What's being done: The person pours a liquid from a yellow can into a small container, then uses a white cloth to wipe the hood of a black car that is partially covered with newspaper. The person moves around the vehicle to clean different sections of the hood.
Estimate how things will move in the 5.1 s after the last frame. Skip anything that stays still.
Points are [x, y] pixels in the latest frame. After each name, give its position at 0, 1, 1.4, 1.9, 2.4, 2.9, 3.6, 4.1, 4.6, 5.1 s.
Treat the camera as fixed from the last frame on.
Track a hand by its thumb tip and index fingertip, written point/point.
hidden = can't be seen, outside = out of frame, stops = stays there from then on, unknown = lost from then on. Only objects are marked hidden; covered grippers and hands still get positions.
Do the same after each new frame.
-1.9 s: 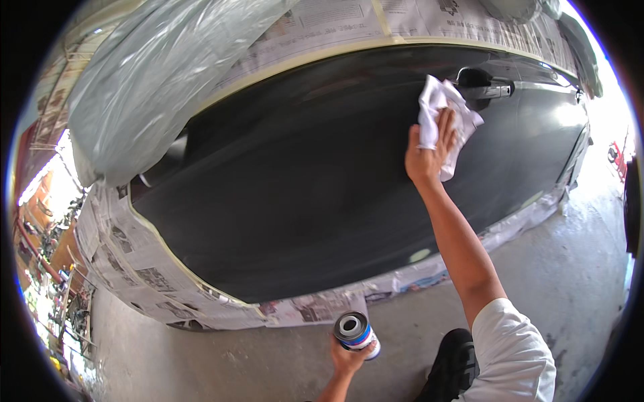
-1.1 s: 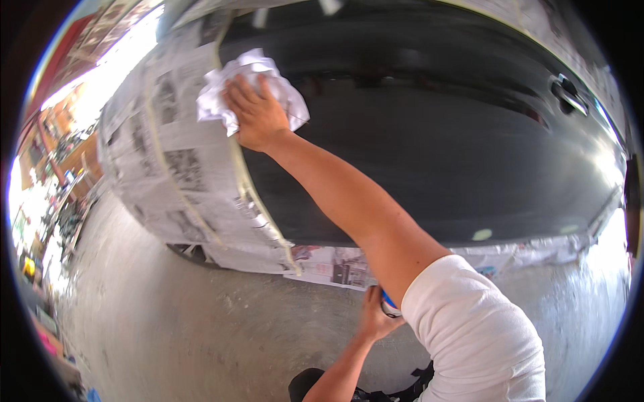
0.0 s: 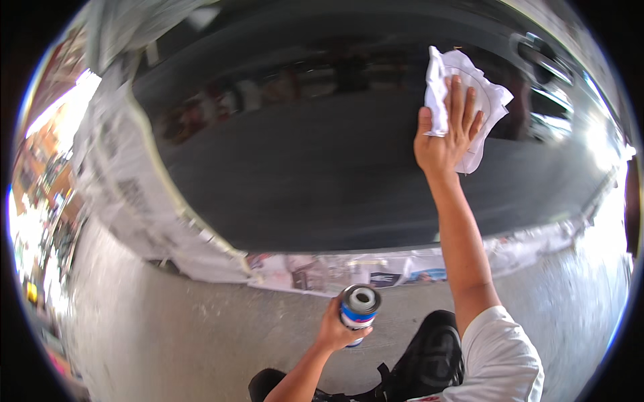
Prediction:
white cloth: [465, 106] [470, 130] [553, 178] [228, 179] [347, 187] [546, 199] [230, 228] [462, 217] [458, 226] [250, 252]
blue and white metal can: [359, 310] [361, 294] [359, 304] [254, 302] [256, 304] [297, 318] [250, 306] [285, 309] [286, 323] [248, 325]
left hand: [370, 327]/[349, 292] [369, 313]/[344, 278] [368, 324]/[343, 286] [278, 315]/[234, 295] [276, 312]/[233, 296] [314, 330]/[283, 305] [270, 313]/[235, 298] [303, 318]/[263, 300] [308, 337]/[272, 314] [271, 337]/[232, 318]
right hand: [424, 106]/[444, 81] [439, 143]/[460, 113] [541, 167]/[557, 167] [225, 199]/[209, 170] [327, 204]/[333, 179] [545, 190]/[544, 187] [232, 242]/[214, 228] [443, 219]/[469, 207] [442, 226]/[466, 227] [251, 268]/[238, 248]

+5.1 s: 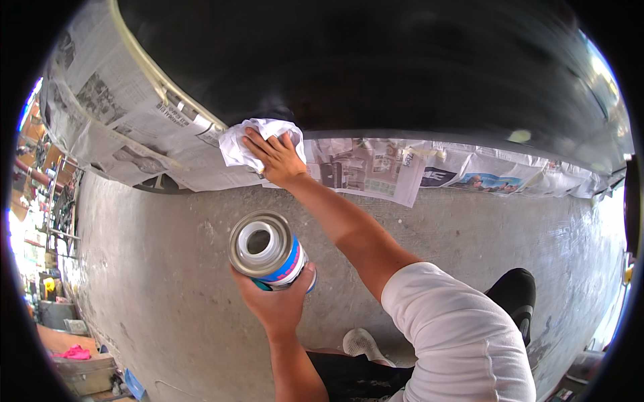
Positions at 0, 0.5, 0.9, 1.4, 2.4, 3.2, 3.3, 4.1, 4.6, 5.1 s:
white cloth: [260, 144] [541, 145] [545, 156] [324, 136] outside hidden hidden hidden hidden hidden
blue and white metal can: [270, 252] [317, 263] [322, 260] [216, 246] [211, 227] [237, 209] [243, 209] [280, 200] [382, 202] [467, 230]
left hand: [307, 265]/[244, 244] [350, 279]/[291, 251] [350, 277]/[319, 251] [249, 254]/[196, 247] [234, 235]/[188, 233] [260, 225]/[207, 207] [269, 225]/[214, 201] [306, 224]/[254, 187] [396, 233]/[370, 179] [468, 259]/[466, 206]
right hand: [262, 166]/[242, 140] [538, 137]/[546, 143] [559, 150]/[546, 138] [338, 115]/[332, 127] outside [139, 3]/outside unknown

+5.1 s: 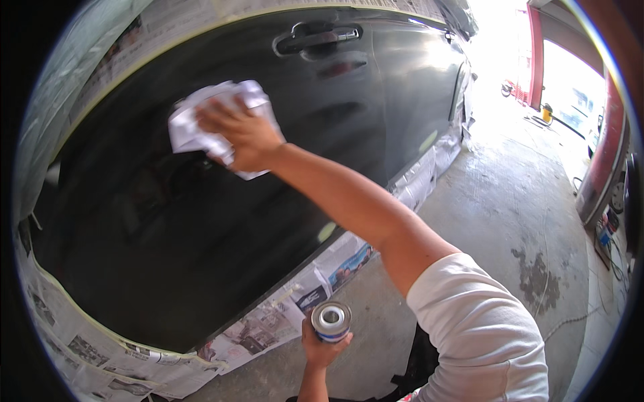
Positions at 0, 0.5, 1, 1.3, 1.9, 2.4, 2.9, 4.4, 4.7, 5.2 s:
white cloth: [225, 126] [333, 70] [363, 51] [347, 35] [84, 168] [244, 38] [340, 21] [464, 156] [442, 140] [460, 177]
blue and white metal can: [331, 323] [368, 297] [398, 266] [397, 261] [331, 299] [341, 304] [389, 263] [435, 185] [433, 182] [440, 181]
left hand: [350, 336]/[317, 312] [391, 299]/[356, 291] [418, 264]/[385, 262] [421, 261]/[381, 259] [351, 303]/[311, 299] [361, 310]/[326, 299] [407, 262]/[376, 252] [449, 192]/[424, 178] [447, 189]/[424, 174] [442, 197]/[437, 165]
right hand: [211, 157]/[198, 123] [320, 84]/[314, 71] [353, 60]/[350, 39] [328, 37]/[323, 20] [68, 194]/[61, 166] [216, 42]/[218, 22] [329, 17]/[324, 8] [480, 142]/[460, 144] [460, 138]/[449, 138] [466, 166]/[452, 166]

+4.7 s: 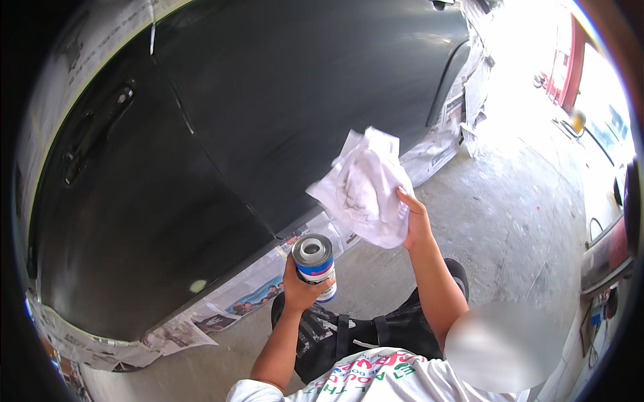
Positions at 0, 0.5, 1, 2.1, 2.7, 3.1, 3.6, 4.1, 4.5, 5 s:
white cloth: [365, 188] [384, 247] [383, 243] [388, 138] [262, 42] [410, 18] [466, 26] [372, 42] [222, 96] [425, 62]
blue and white metal can: [315, 264] [331, 261] [346, 241] [355, 271] [348, 261] [375, 246] [382, 226] [391, 225] [375, 250] [371, 233]
left hand: [334, 278]/[307, 249] [330, 282]/[333, 236] [344, 259]/[338, 218] [363, 286]/[342, 258] [363, 272]/[340, 251] [388, 248]/[370, 234] [404, 231]/[373, 218] [404, 234]/[377, 218] [385, 255]/[366, 236] [387, 241]/[360, 226]
right hand: [395, 191]/[385, 182] [403, 231]/[382, 224] [399, 230]/[379, 221] [398, 145]/[395, 118] [241, 75]/[227, 48] [400, 27]/[397, 10] [467, 23]/[472, 19] [358, 48]/[361, 28] [201, 146]/[191, 116] [414, 68]/[418, 53]

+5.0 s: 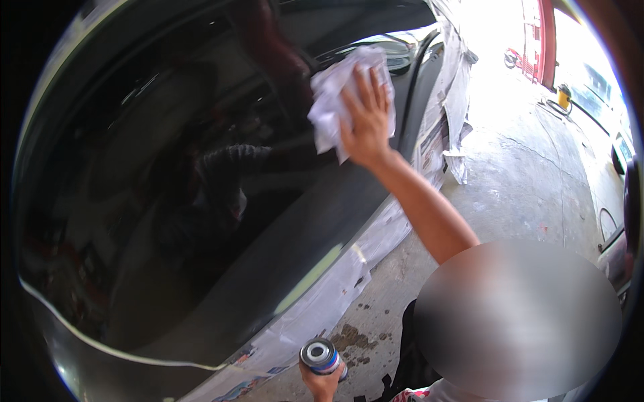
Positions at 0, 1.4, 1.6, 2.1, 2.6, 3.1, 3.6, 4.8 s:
white cloth: [352, 100] [378, 136] [255, 235] [158, 332] [329, 207] [280, 281] [248, 333] [230, 345]
blue and white metal can: [322, 359] [329, 358] [304, 379] outside outside outside outside outside
left hand: [343, 365]/[307, 351] [353, 368]/[310, 351] [330, 384]/[282, 375] outside outside outside outside outside
right hand: [335, 118]/[335, 88] [362, 142]/[369, 116] [238, 262]/[233, 234] [172, 362]/[149, 360] [315, 220]/[315, 194] [271, 306]/[264, 293] [245, 350]/[231, 341] [236, 336]/[238, 334]

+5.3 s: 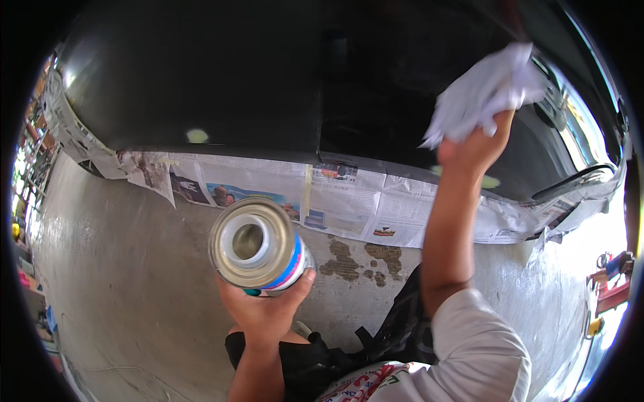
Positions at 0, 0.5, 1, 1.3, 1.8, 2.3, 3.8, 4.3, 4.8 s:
white cloth: [483, 95] [347, 120] outside hidden hidden hidden hidden hidden hidden
blue and white metal can: [261, 248] [268, 242] [317, 217] [492, 142] hidden hidden hidden hidden hidden
left hand: [308, 270]/[258, 229] [313, 265]/[250, 230] [352, 239]/[293, 198] [525, 194]/[455, 93] unknown
right hand: [495, 90]/[477, 63] [331, 159]/[316, 133] [333, 34]/outside unknown

